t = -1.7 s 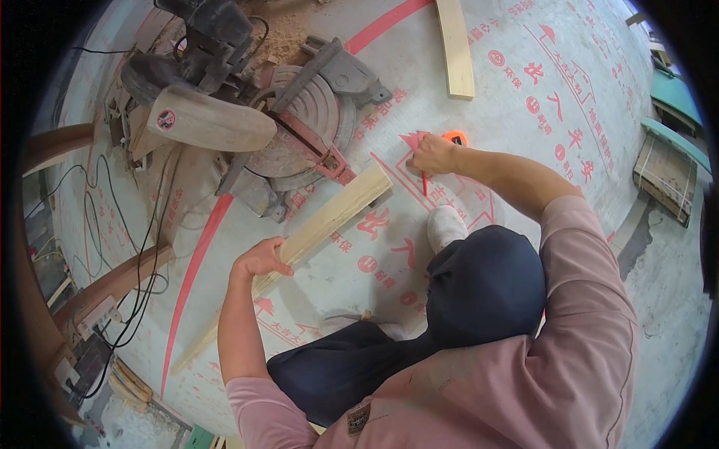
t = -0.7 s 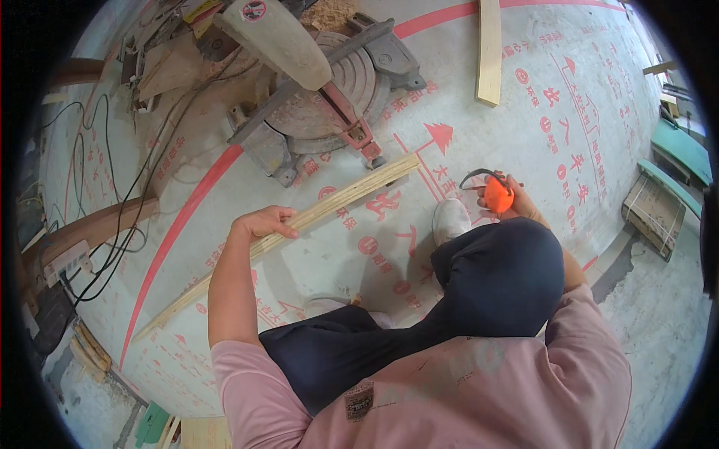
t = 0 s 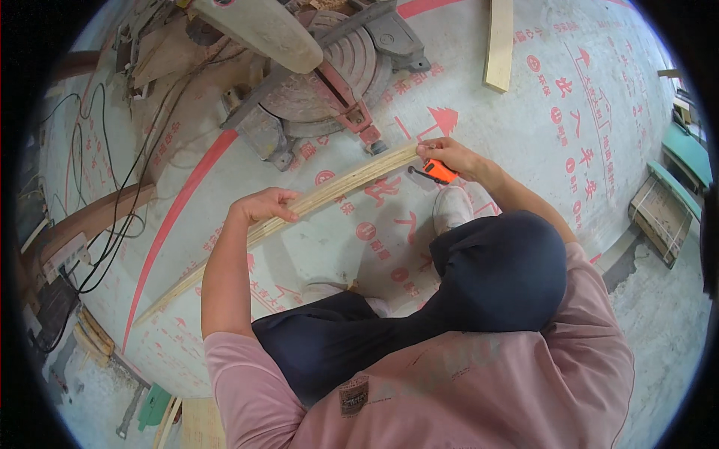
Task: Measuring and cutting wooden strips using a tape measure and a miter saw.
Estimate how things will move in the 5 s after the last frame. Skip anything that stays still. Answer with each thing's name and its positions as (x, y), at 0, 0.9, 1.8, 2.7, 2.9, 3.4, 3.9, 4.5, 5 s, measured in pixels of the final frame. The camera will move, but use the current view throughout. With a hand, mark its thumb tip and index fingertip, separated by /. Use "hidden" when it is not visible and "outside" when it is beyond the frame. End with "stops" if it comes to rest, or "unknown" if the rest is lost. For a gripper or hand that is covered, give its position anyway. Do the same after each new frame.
long plywood strip: (281, 218) (303, 243) (343, 290) hidden hidden (461, 316) (341, 232) (302, 174) (288, 171)
orange tape measure: (439, 172) (463, 216) hidden hidden hidden (622, 362) (335, 300) (363, 219) (320, 206)
left hand: (298, 220)/(308, 204) (307, 239)/(304, 223) (188, 349)/(200, 335) unknown
right hand: (415, 148)/(412, 154) (441, 184)/(437, 193) unknown

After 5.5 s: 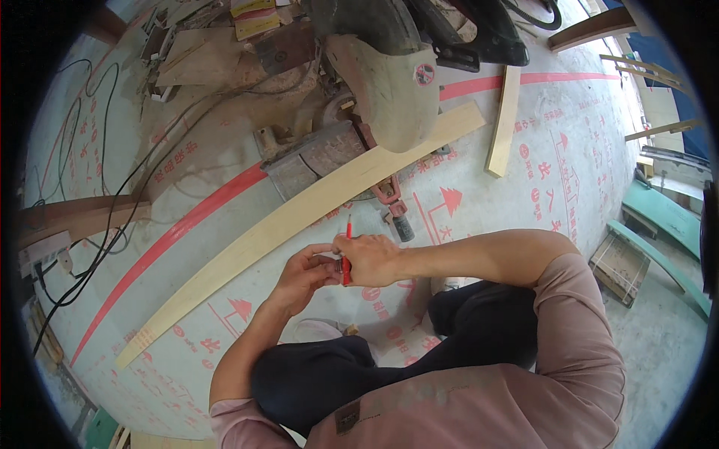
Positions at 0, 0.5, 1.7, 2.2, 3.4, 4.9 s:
long plywood strip: (298, 213) (298, 213) (298, 213) (298, 213) (295, 246) (286, 286)
orange tape measure: (344, 269) (520, 165) (434, 167) (423, 173) (476, 157) (454, 213)
red pencil: (348, 241) (506, 162) (432, 162) (421, 163) (474, 146) (454, 202)
left hand: (331, 270)/(334, 251) (163, 364)/(167, 362) (179, 317)/(183, 310) (183, 304)/(186, 302) (244, 295)/(237, 266) (439, 209)/(451, 206)
right hand: (339, 278)/(340, 254) (510, 168)/(509, 169) (435, 168)/(435, 169) (419, 179)/(418, 177) (466, 163)/(472, 157) (448, 201)/(454, 202)

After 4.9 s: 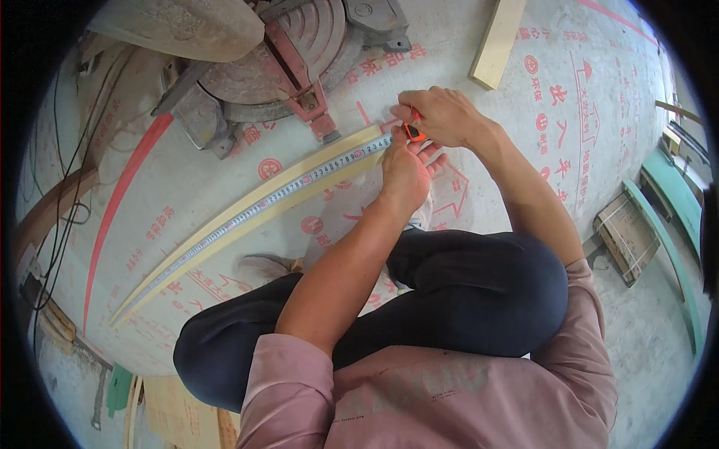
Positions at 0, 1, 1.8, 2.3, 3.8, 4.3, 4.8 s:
red pencil: (415, 114) (418, 117) (416, 115) (416, 114) (432, 108) (432, 108) (427, 111)
left hand: (395, 124)/(417, 120) (407, 128)/(410, 123) (404, 126)/(411, 124) (403, 125)/(412, 124) (399, 125)/(419, 124) (398, 125)/(417, 124) (405, 128)/(429, 134)
right hand: (405, 113)/(416, 115) (399, 129)/(397, 126) (398, 131)/(396, 127) (399, 129)/(396, 125) (409, 116)/(409, 104) (408, 124)/(410, 106) (417, 134)/(409, 109)

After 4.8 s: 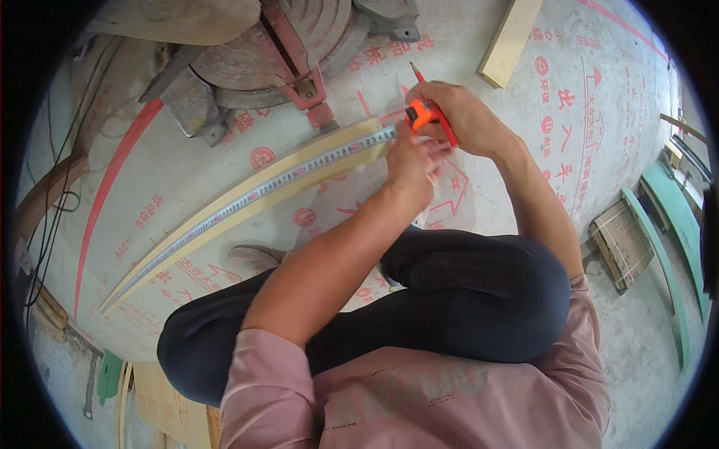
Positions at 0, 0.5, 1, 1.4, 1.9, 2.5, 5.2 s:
long plywood strip: (239, 203) (220, 215) (220, 215) (220, 215) (214, 217) (175, 206) (101, 194)
orange tape measure: (422, 114) (424, 119) (450, 147) (485, 143) (466, 108) (436, 119) (436, 119)
red pencil: (435, 107) (446, 112) (472, 142) (497, 142) (428, 99) (389, 135) (389, 135)
left hand: (410, 122)/(435, 129) (216, 259)/(212, 228) (231, 209)/(243, 178) (309, 169)/(307, 121) (220, 204)/(213, 213) (183, 189)/(180, 206) (228, 71)/(253, 35)
right hand: (422, 129)/(415, 102) (424, 135)/(423, 107) (454, 160)/(454, 134) (477, 150)/(479, 128) (433, 111)/(424, 98) (363, 82)/(379, 86) unknown

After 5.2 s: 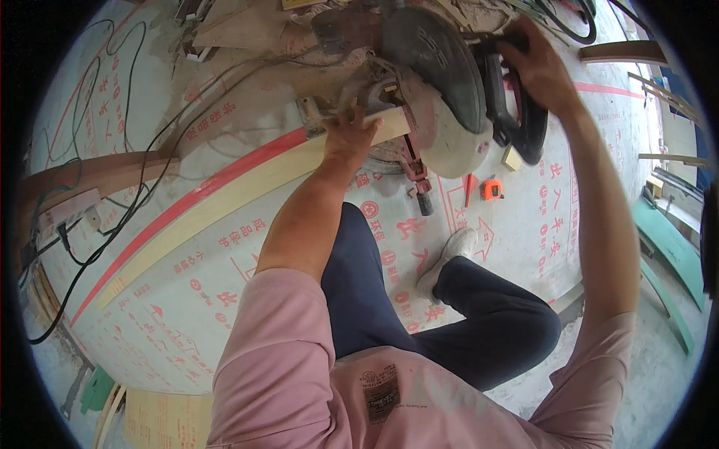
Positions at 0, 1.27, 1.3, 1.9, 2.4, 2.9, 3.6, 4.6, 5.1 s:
long plywood strip: (230, 193) (247, 183) stops
miter saw head with blade guard and handle: (455, 95) (451, 121) (449, 120) stops
left hand: (362, 138)/(383, 118) (337, 138)/(320, 135) (336, 138)/(319, 134) (336, 137)/(321, 133) (338, 137)/(321, 134) (336, 138)/(322, 134) (336, 138)/(320, 133) (376, 136)/(384, 123) (377, 136)/(384, 123)
right hand: (506, 47)/(506, 37) (515, 108)/(521, 97) (515, 106)/(521, 95) (515, 106)/(521, 94) (515, 108)/(521, 96) (514, 108)/(520, 96) (513, 109)/(521, 97) (549, 93)/(515, 85) (541, 101)/(515, 95)

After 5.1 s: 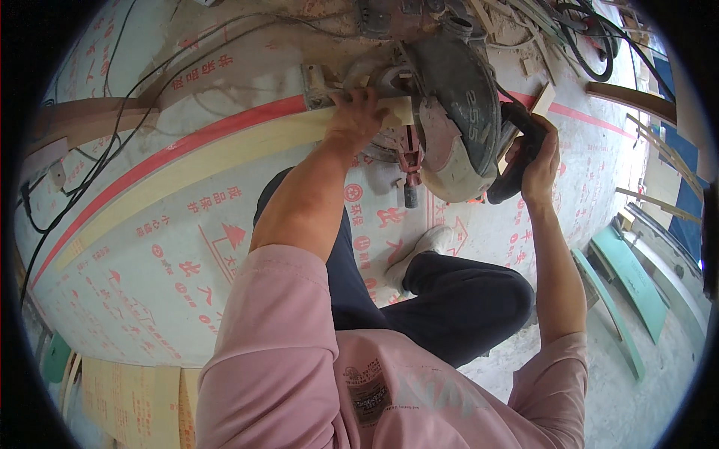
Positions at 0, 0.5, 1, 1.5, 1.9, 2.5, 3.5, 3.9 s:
miter saw head with blade guard and handle: (463, 121) (462, 120) (475, 94) (494, 87) (487, 79) (495, 93) (481, 80) (475, 97)
left hand: (373, 120)/(383, 107) (371, 120)/(385, 107) (364, 120)/(383, 108) (360, 130)/(381, 110) (307, 112)/(296, 97) (321, 112)/(314, 104) (382, 115)/(365, 115) (377, 111)/(362, 110)
right hand: (556, 131)/(530, 116) (555, 132)/(531, 117) (569, 65)/(540, 68) (583, 31)/(560, 51) (566, 22)/(544, 42) (589, 43)/(568, 64) (564, 34)/(543, 46) (567, 65)/(544, 64)

